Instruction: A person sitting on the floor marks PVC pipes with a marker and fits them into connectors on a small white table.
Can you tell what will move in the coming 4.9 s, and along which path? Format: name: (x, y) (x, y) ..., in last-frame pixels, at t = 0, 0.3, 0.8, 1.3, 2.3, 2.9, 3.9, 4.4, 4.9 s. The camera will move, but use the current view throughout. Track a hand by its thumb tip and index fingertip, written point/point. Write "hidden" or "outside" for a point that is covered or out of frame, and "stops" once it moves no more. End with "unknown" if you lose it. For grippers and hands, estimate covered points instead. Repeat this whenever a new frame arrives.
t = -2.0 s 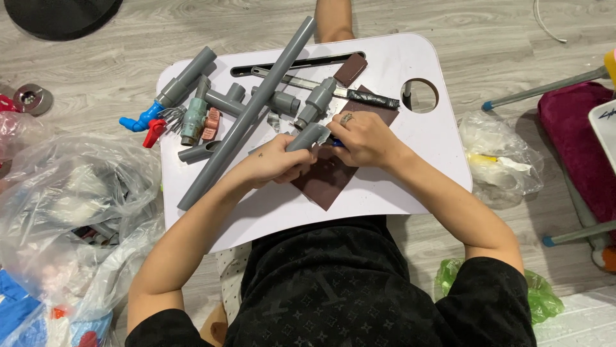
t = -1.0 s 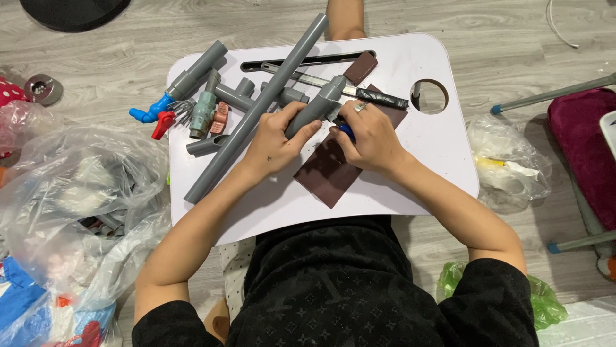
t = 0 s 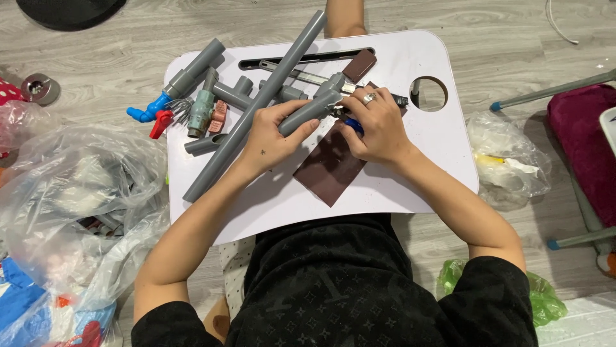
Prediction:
short gray PVC pipe with jagged end: (307, 113) (307, 113) (313, 101) (311, 99) (310, 107) (300, 123) (303, 133) (305, 149) (304, 146)
blue-handled cutting pliers: (350, 121) (355, 118) (370, 108) (368, 110) (362, 115) (364, 117) (360, 125) (353, 137) (350, 139)
left hand: (316, 121)/(317, 107) (315, 119)/(317, 104) (308, 108)/(315, 83) (310, 106)/(309, 71) (313, 111)/(312, 95) (285, 98)/(301, 118) (314, 130)/(312, 140) (311, 164)/(307, 153) (289, 151)/(294, 142)
right hand: (336, 121)/(336, 105) (341, 118)/(341, 101) (355, 108)/(349, 92) (354, 110)/(349, 88) (351, 112)/(351, 95) (353, 114)/(349, 93) (352, 110)/(352, 100) (354, 115)/(335, 111) (358, 129)/(338, 125)

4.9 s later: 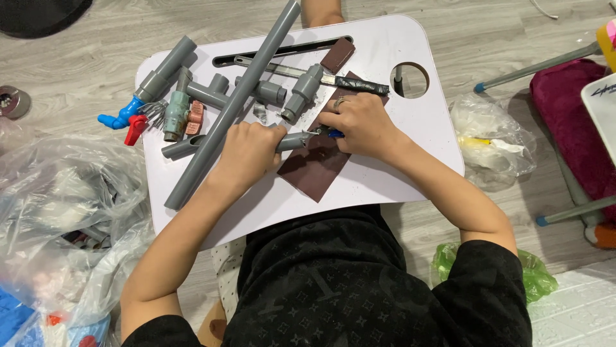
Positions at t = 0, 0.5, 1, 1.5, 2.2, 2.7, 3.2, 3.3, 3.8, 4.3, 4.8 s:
short gray PVC pipe with jagged end: (287, 143) (302, 136) (303, 135) (296, 144) (298, 143) (292, 142) (283, 134) (282, 131) stops
blue-handled cutting pliers: (332, 133) (342, 120) (339, 121) (332, 126) (332, 127) (330, 126) (334, 121) (336, 119) (332, 125) stops
left hand: (271, 149)/(276, 139) (313, 147)/(301, 128) (310, 137)/(304, 120) (310, 141)/(300, 130) (311, 136)/(301, 131) (306, 135)/(295, 131) (295, 125)/(282, 121) stops
right hand: (339, 122)/(319, 119) (351, 111)/(338, 102) (352, 109)/(342, 105) (345, 114)/(336, 110) (345, 117)/(336, 113) (345, 116)/(334, 111) (349, 116)/(337, 104) (348, 115)/(338, 104) (342, 124)/(334, 110) stops

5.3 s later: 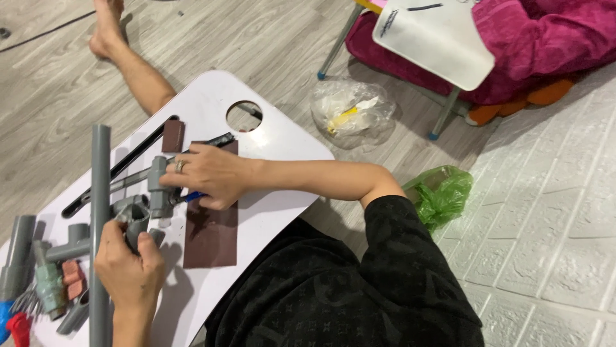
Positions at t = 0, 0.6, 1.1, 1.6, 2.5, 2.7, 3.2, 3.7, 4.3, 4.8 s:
short gray PVC pipe with jagged end: (136, 226) (123, 238) (128, 227) (127, 231) (128, 228) (134, 225) (138, 226) (141, 252) stops
blue-handled cutting pliers: (191, 197) (168, 205) (167, 205) (166, 208) (165, 207) (167, 203) (172, 204) (175, 218) stops
left hand: (143, 236)/(130, 227) (134, 236)/(109, 216) (140, 231)/(117, 212) (138, 231)/(113, 215) (144, 232)/(123, 212) (149, 229)/(131, 208) (151, 233)/(140, 211) (146, 249)/(161, 250) (158, 254)/(164, 261) (168, 254)/(162, 274)
right hand: (204, 197)/(166, 181) (163, 211)/(136, 197) (159, 213)/(139, 198) (163, 217)/(148, 202) (159, 218)/(142, 201) (161, 211)/(145, 192) (169, 212)/(154, 194) (173, 225)/(155, 213) stops

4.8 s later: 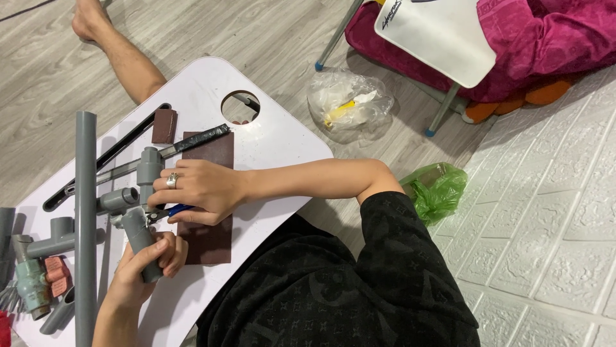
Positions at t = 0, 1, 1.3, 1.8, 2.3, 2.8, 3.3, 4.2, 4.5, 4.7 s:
short gray PVC pipe with jagged end: (141, 244) (130, 233) (127, 228) (136, 228) (106, 231) (133, 231) (137, 231) (144, 228) (139, 225) (137, 221)
blue-handled cutting pliers: (174, 209) (164, 214) (160, 213) (170, 218) (160, 213) (159, 212) (165, 215) (172, 215) stops
left hand: (165, 245)/(159, 264) (156, 232)/(164, 241) (146, 228)/(151, 245) (142, 227)/(136, 249) (141, 230)/(139, 251) (149, 225)/(160, 248) (165, 227)/(162, 248) (175, 233)/(164, 255) (150, 225)/(153, 246) (134, 226)/(137, 241)
right hand: (173, 218)/(153, 204) (165, 217)/(150, 195) (162, 213)/(150, 191) (161, 223)/(158, 201) (148, 227)/(135, 202) (145, 225)/(125, 200) (155, 225)/(145, 205) (161, 228)/(164, 207) (159, 226)/(168, 210) (156, 226)/(169, 215)

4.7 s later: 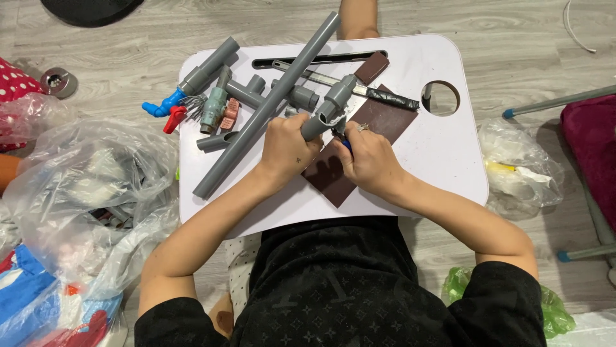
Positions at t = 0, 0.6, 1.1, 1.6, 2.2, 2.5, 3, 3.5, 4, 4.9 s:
short gray PVC pipe with jagged end: (316, 124) (326, 105) (318, 104) (326, 108) (328, 108) (330, 108) (329, 108) (330, 110) stops
blue-handled cutting pliers: (345, 142) (363, 119) (366, 118) (369, 121) (368, 121) (367, 120) stops
left hand: (310, 126)/(304, 139) (323, 119)/(316, 103) (307, 111)/(314, 101) (312, 112)/(320, 101) (316, 114)/(322, 98) (320, 115)/(325, 98) (327, 117)/(322, 96) (332, 121)/(322, 99) (333, 122)/(325, 97) (333, 123)/(329, 97)
right hand: (334, 140)/(342, 139) (350, 120)/(355, 114) (350, 119)/(348, 97) (351, 120)/(355, 105) (352, 119)/(360, 108) (351, 120)/(361, 114) (351, 117)/(362, 113) (352, 115)/(363, 115) stops

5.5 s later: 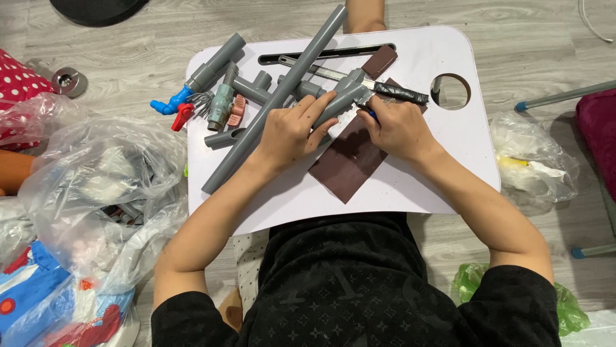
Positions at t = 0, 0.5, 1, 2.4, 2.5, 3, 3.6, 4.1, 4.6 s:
short gray PVC pipe with jagged end: (339, 105) (338, 105) (335, 113) (330, 109) (329, 109) (324, 108) (326, 110) stops
blue-handled cutting pliers: (372, 114) (371, 116) (367, 122) (363, 112) (364, 113) (361, 117) stops
left hand: (335, 117)/(335, 87) (335, 118)/(334, 94) (338, 123)/(321, 115) (337, 120)/(321, 108) (335, 118)/(321, 103) (332, 112)/(320, 96) (334, 117)/(321, 104) stops
right hand: (358, 111)/(373, 111) (357, 113)/(373, 111) (354, 126)/(374, 117) (363, 111)/(360, 96) (367, 109)/(361, 97) (357, 113)/(349, 101) (357, 110)/(353, 101) (352, 116)/(356, 106) (349, 121)/(359, 110)

